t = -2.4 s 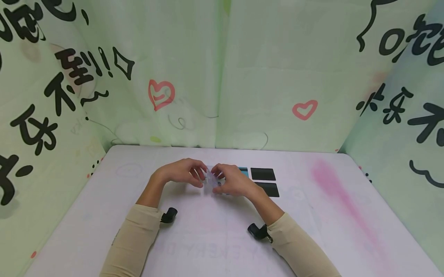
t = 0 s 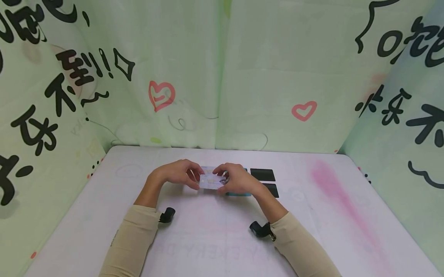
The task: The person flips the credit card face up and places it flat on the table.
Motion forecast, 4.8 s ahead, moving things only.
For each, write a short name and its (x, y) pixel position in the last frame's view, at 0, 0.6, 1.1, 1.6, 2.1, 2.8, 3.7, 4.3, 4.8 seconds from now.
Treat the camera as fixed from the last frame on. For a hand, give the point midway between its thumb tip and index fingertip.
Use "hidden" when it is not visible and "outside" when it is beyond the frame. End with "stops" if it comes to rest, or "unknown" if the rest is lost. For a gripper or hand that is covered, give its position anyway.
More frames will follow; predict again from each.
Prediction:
left hand: (208, 182) (209, 182) (207, 182) (205, 184) (202, 185) (202, 186) (203, 184) (208, 177) (224, 170)
right hand: (222, 182) (222, 182) (224, 182) (225, 184) (225, 186) (226, 189) (227, 186) (242, 170) (248, 165)

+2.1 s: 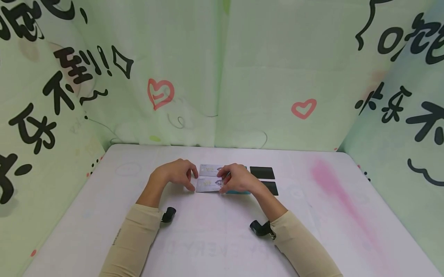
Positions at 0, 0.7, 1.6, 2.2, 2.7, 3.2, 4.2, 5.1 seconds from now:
left hand: (202, 184) (201, 185) (203, 182) (208, 175) (224, 169) (235, 167) stops
right hand: (225, 184) (226, 187) (226, 184) (242, 168) (248, 164) (247, 167) (249, 171) (249, 172)

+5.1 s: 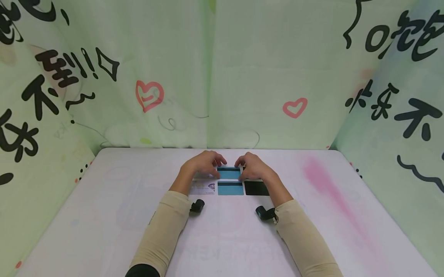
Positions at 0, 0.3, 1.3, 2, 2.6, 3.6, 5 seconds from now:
blue credit card: (229, 173) (229, 174) (229, 172) (229, 170) (229, 168) (232, 164) (238, 164)
right hand: (242, 172) (243, 173) (242, 171) (242, 168) (242, 167) (245, 163) (249, 160)

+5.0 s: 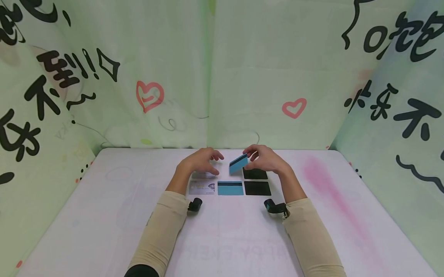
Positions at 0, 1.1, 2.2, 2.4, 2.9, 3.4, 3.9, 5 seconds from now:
right hand: (249, 160) (250, 158) (246, 159) (245, 160) (244, 162) (243, 164) stops

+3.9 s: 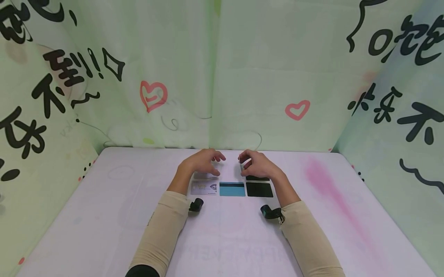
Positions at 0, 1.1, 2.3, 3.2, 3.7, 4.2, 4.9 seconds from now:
blue credit card: (241, 165) (238, 165) (235, 167) (235, 167) (234, 167) (233, 168) (232, 172)

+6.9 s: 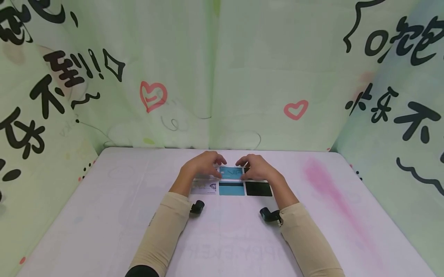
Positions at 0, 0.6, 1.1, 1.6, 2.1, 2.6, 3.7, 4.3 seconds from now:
left hand: (230, 169) (230, 173) (230, 178) (231, 183) stops
right hand: (243, 170) (243, 174) (243, 179) (244, 184) stops

